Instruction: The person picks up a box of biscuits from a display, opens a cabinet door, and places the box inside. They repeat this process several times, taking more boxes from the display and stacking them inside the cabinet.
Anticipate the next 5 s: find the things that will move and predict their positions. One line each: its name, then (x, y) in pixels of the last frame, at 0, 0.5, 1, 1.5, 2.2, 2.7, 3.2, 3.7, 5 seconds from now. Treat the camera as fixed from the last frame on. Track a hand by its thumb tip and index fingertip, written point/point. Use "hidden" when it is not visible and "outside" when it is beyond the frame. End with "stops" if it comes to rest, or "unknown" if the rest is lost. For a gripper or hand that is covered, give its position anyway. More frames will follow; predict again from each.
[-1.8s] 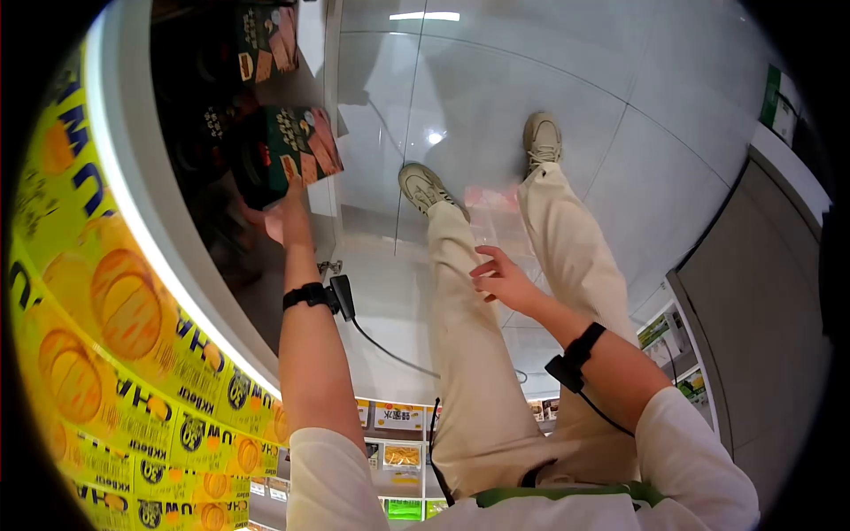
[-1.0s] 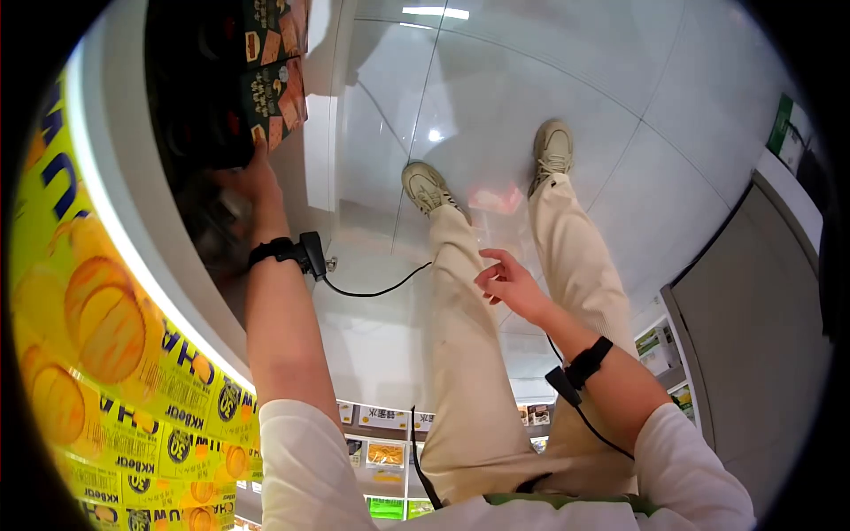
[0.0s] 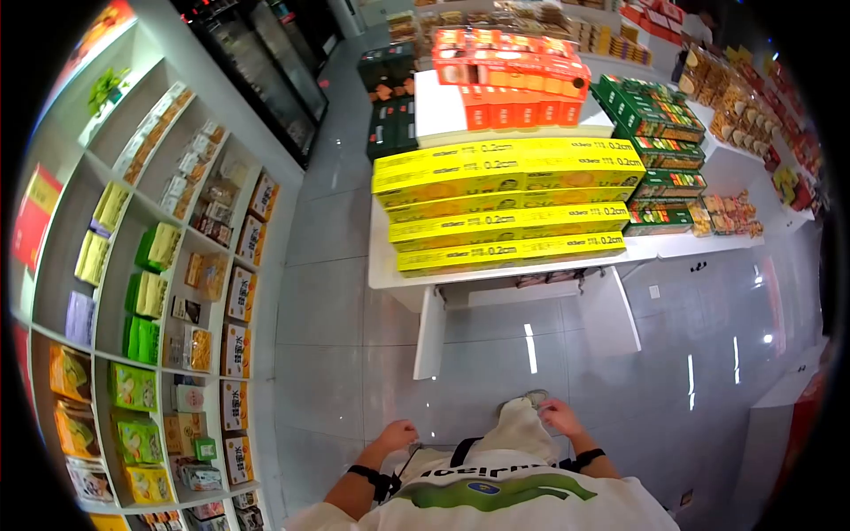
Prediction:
dark green biscuit box: (377, 69) (377, 69) (377, 69) (377, 69) (377, 69) (377, 69) (377, 69) (378, 68) (319, 107)
left hand: (416, 432)/(414, 432) (310, 470)/(316, 473) (277, 451)/(281, 451) (231, 376)/(235, 377) (230, 259)/(233, 259) (245, 201)/(249, 200) (293, 142)/(299, 140) (338, 97)/(356, 90) (319, 83)/(329, 78)
right hand: (541, 410)/(540, 403) (380, 434)/(385, 425) (291, 366)/(294, 364) (261, 278)/(266, 278) (270, 255)/(275, 259) (303, 148)/(308, 153) (333, 102)/(339, 103) (356, 57)/(365, 54) (296, 90)/(291, 92)

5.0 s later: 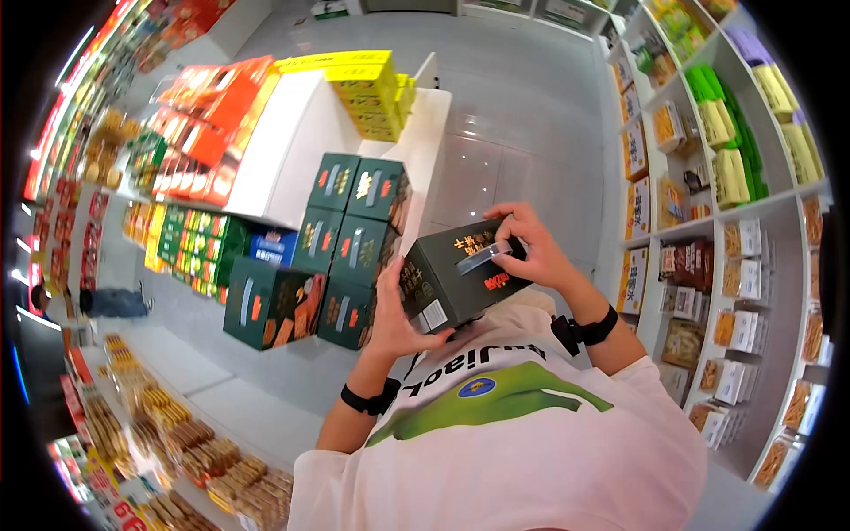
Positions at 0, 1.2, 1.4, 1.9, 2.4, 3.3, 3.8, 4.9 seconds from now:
dark green biscuit box: (462, 275) (613, 101) (608, 69) (556, 22) outside outside (357, 38) (359, 185)
left hand: (445, 324)/(400, 254) (608, 79)/(599, 40) (600, 46)/(593, 14) outside outside outside (360, 9)/(338, 15) (355, 157)/(347, 172)
right hand: (498, 257)/(511, 247) (646, 96)/(655, 75) (634, 59)/(650, 42) (579, 9)/outside outside outside outside/(340, 4) (378, 76)/(381, 80)

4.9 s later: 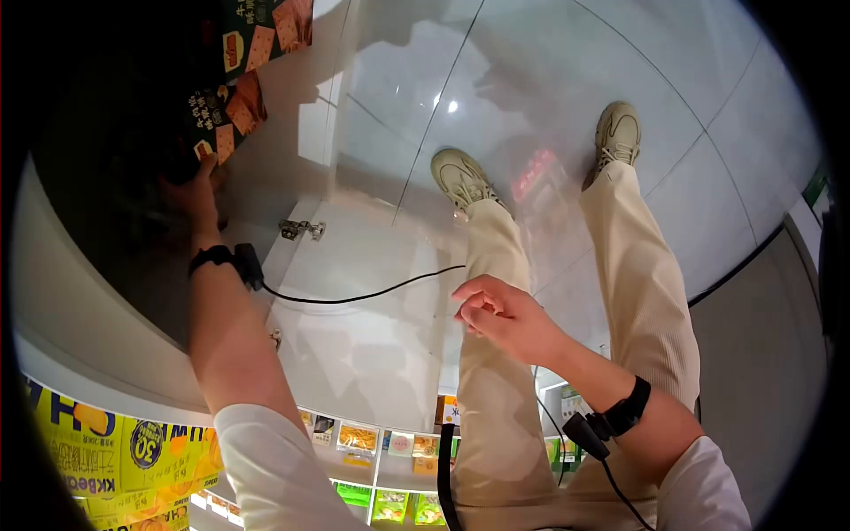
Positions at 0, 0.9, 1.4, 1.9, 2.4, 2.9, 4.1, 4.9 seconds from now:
left hand: (209, 147)/(165, 153) (465, 408)/(425, 366) (513, 500)/(504, 481) (506, 488)/(495, 478) (450, 486)/(442, 476) (393, 467)/(391, 457) (225, 431)/(222, 421) (131, 385)/(127, 374)
right hand: (470, 312)/(458, 300) (763, 460)/(769, 428) outside outside outside outside outside (96, 489)/(93, 488)

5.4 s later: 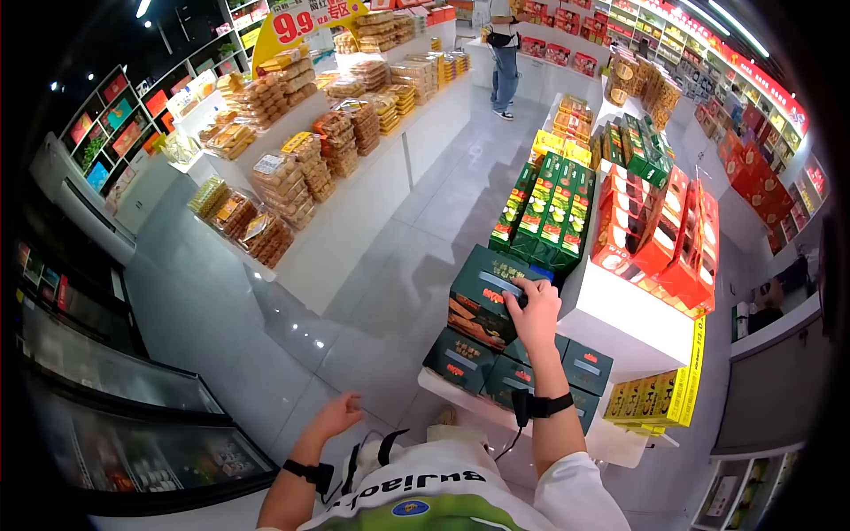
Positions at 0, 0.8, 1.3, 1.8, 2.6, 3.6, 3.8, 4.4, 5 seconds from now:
dark green biscuit box: (489, 296) (494, 300) (482, 352) outside outside outside outside (748, 484) (755, 397)
left hand: (361, 413)/(358, 397) (446, 314)/(470, 251) (427, 355)/(486, 284) outside outside unknown
right hand: (508, 294)/(517, 282) (490, 290)/(502, 286) (484, 371)/(499, 372) outside outside unknown

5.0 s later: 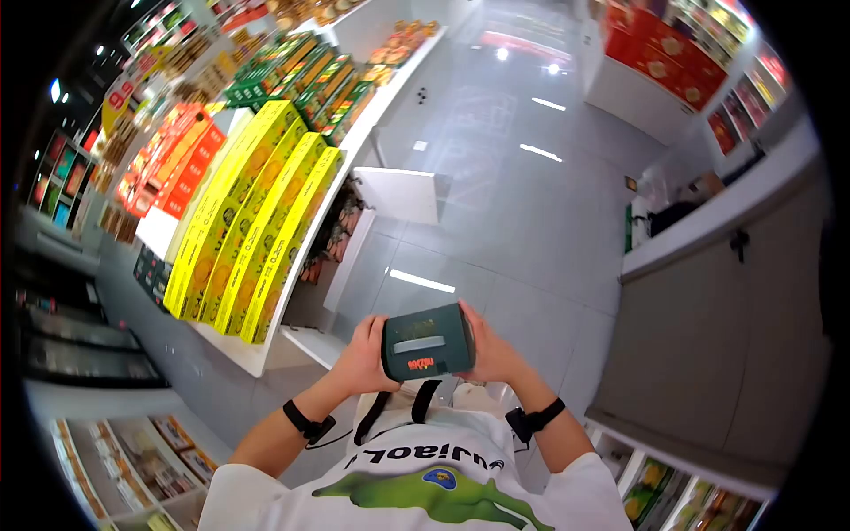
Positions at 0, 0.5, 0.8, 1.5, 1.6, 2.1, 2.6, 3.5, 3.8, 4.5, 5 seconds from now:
dark green biscuit box: (428, 342) (327, 271) (324, 266) (321, 273) (322, 272) (321, 269) hidden hidden hidden hidden hidden
left hand: (398, 378)/(383, 314) (333, 293)/(299, 271) (334, 278)/(303, 271) (321, 281)/(301, 274) (321, 279)/(302, 272) (323, 277)/(305, 271) (365, 299)/(363, 298) (416, 506)/(407, 504) (400, 518)/(393, 517) (263, 527)/(262, 523) (192, 483)/(198, 486)
right hand: (455, 367)/(465, 299) (373, 282)/(374, 248) (348, 270)/(354, 261) (379, 306)/(378, 309) (377, 305)/(376, 309) (376, 306)/(376, 310) (401, 243)/(399, 243) (364, 447)/(359, 445) (340, 470)/(336, 468) (217, 482)/(218, 476) (181, 422)/(187, 420)

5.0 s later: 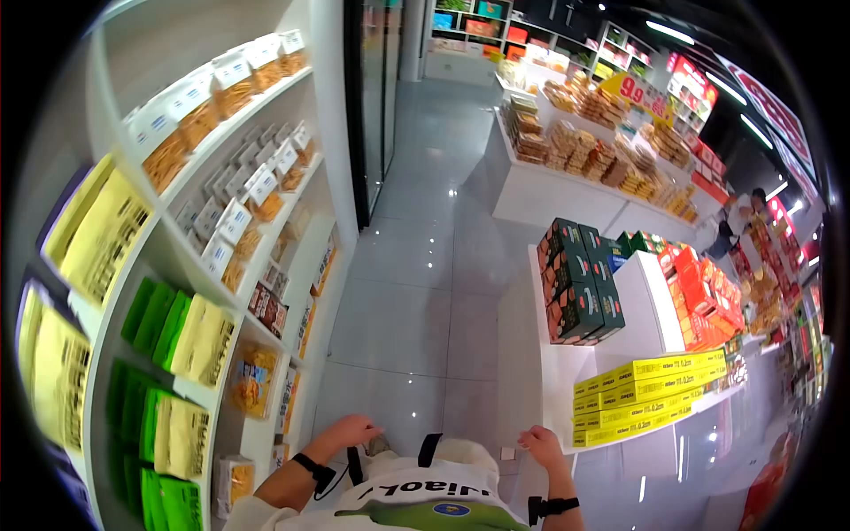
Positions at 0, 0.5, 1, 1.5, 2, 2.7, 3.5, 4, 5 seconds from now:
dark green biscuit box: (575, 315) (575, 315) (576, 317) (577, 313) (540, 308) (439, 438) outside outside (670, 521)
left hand: (379, 428)/(370, 430) (424, 348)/(410, 349) (479, 268)/(467, 270) (503, 232)/(499, 231) (526, 266)/(568, 274) (445, 397)/(476, 436) outside outside (677, 530)/(695, 496)
right hand: (523, 430)/(524, 435) (551, 356)/(556, 353) (580, 298)/(592, 295) (582, 296)/(586, 302) (554, 285)/(559, 295) (433, 437)/(443, 458) outside outside outside

